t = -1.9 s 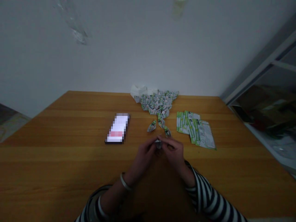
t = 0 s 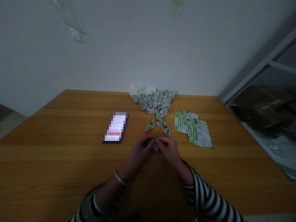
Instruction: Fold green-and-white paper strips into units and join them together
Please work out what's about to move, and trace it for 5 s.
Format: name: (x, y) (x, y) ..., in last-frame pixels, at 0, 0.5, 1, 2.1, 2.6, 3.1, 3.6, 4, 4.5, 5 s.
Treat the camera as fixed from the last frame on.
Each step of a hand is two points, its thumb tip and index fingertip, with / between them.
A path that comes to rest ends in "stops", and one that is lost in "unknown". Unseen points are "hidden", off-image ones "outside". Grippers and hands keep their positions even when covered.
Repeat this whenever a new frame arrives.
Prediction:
folded green-and-white paper unit: (155, 146) (156, 139) (157, 139) (153, 143) (152, 131) stops
green-and-white printed paper sheet: (200, 133) (200, 133) (200, 133) (200, 133) (200, 133) (199, 132) (198, 130) (160, 141) (157, 133) (159, 134)
left hand: (155, 141)/(157, 140) (146, 137)/(147, 134) (153, 142)/(152, 143) (154, 144)/(154, 139) (145, 133)/(139, 122) (145, 133)/(139, 122) (144, 133)/(141, 124) (153, 139)/(153, 133) (148, 136)/(152, 134) (151, 137)/(155, 135)
right hand: (155, 140)/(153, 142) (163, 136)/(159, 137) (166, 136)/(164, 138) (155, 142)/(154, 136) (184, 128)/(185, 121) (191, 130)/(197, 123) (209, 127)/(204, 127) (167, 135)/(161, 131) (165, 140)/(164, 140) (165, 137)/(170, 143)

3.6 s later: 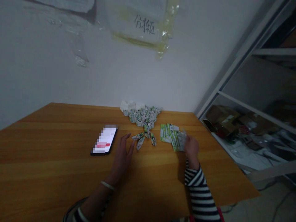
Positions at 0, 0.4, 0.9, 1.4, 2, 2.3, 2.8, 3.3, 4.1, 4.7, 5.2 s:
green-and-white printed paper sheet: (180, 140) (148, 148) (146, 142) (147, 142) (147, 142) (147, 142) (152, 161) (148, 155) (147, 144) stops
left hand: (134, 143)/(131, 135) (142, 147)/(142, 143) (138, 144)/(141, 143) (141, 145)/(143, 144) (140, 144)/(143, 145) (140, 145)/(143, 146) (146, 153)/(147, 158) (146, 151)/(148, 156) (144, 151)/(143, 140) (142, 147)/(141, 147) (142, 147)/(137, 148)
right hand: (188, 136)/(185, 137) (154, 143)/(149, 141) (153, 148)/(151, 149) (152, 145)/(157, 151) (153, 144)/(158, 151) (152, 144)/(156, 146) (151, 151)/(154, 156) (151, 146)/(153, 152) (153, 147)/(151, 146) (149, 148)/(154, 154) (149, 148)/(154, 154)

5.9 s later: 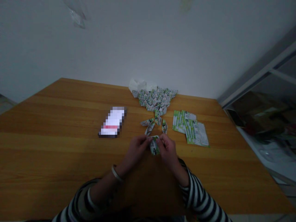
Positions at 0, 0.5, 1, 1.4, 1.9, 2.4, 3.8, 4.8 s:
green-and-white printed paper sheet: (155, 146) (159, 139) (154, 144) (150, 148) (149, 148) (153, 143) (151, 140) (152, 141)
left hand: (154, 139)/(153, 145) (158, 143)/(158, 145) (150, 137)/(150, 143) (152, 137)/(150, 139) (153, 138)/(153, 138) (154, 142)/(156, 141) (151, 137)/(147, 140) (151, 137)/(147, 141)
right hand: (157, 139)/(159, 145) (163, 135)/(163, 142) (158, 138)/(156, 131) (154, 152)/(151, 145) (155, 148)/(153, 146) (157, 141)/(158, 146) (157, 137)/(156, 133) (157, 138)/(156, 131)

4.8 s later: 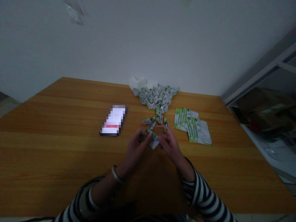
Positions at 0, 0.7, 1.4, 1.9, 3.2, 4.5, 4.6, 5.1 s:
green-and-white printed paper sheet: (153, 140) (156, 142) (158, 142) (156, 141) (159, 131) (155, 141) stops
left hand: (153, 136)/(149, 140) (155, 137)/(156, 139) (154, 137)/(153, 143) (153, 139)/(154, 136) (153, 135)/(150, 135) (155, 137)/(153, 142) (156, 138)/(155, 140) (152, 141)/(154, 139)
right hand: (158, 137)/(158, 129) (156, 137)/(156, 129) (153, 142)/(155, 129) (154, 145)/(153, 127) (160, 133)/(164, 137) (158, 138)/(154, 131) (159, 137)/(156, 131) (163, 139)/(160, 138)

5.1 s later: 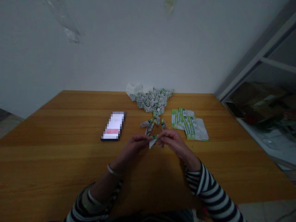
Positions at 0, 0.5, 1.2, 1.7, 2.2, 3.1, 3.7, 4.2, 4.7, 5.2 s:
left hand: (150, 141)/(152, 140) (154, 142)/(154, 145) (150, 137)/(151, 140) (152, 137)/(154, 137) (152, 138)/(156, 134) (150, 143)/(155, 132) (152, 139)/(153, 139) (152, 139)/(153, 130) (153, 142)/(154, 132) (150, 136)/(152, 134)
right hand: (160, 138)/(158, 138) (157, 135)/(157, 141) (156, 136)/(151, 141) (150, 142)/(148, 136) (152, 139)/(148, 135) (152, 140)/(149, 137) (156, 137)/(156, 140) (158, 136)/(154, 131) (156, 147)/(154, 130) (157, 137)/(152, 131)

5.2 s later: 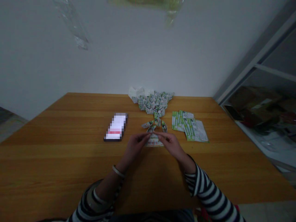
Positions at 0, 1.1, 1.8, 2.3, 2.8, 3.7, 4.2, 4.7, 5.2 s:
green-and-white printed paper sheet: (154, 140) (154, 136) (155, 133) (154, 136) (155, 139) (157, 137) (156, 139) (156, 140) (156, 147)
left hand: (151, 137)/(153, 134) (151, 138)/(152, 133) (152, 138)/(151, 130) (151, 138)/(150, 133) (151, 143)/(156, 136) (153, 140)/(156, 133) (154, 139)/(157, 133) (154, 139)/(156, 143) (156, 142)/(158, 149)
right hand: (158, 138)/(153, 132) (159, 140)/(155, 130) (160, 135)/(157, 130) (156, 141)/(154, 133) (157, 144)/(155, 138) (155, 138)/(155, 139) (155, 138)/(156, 142) (153, 141)/(156, 144) (156, 139)/(158, 144)

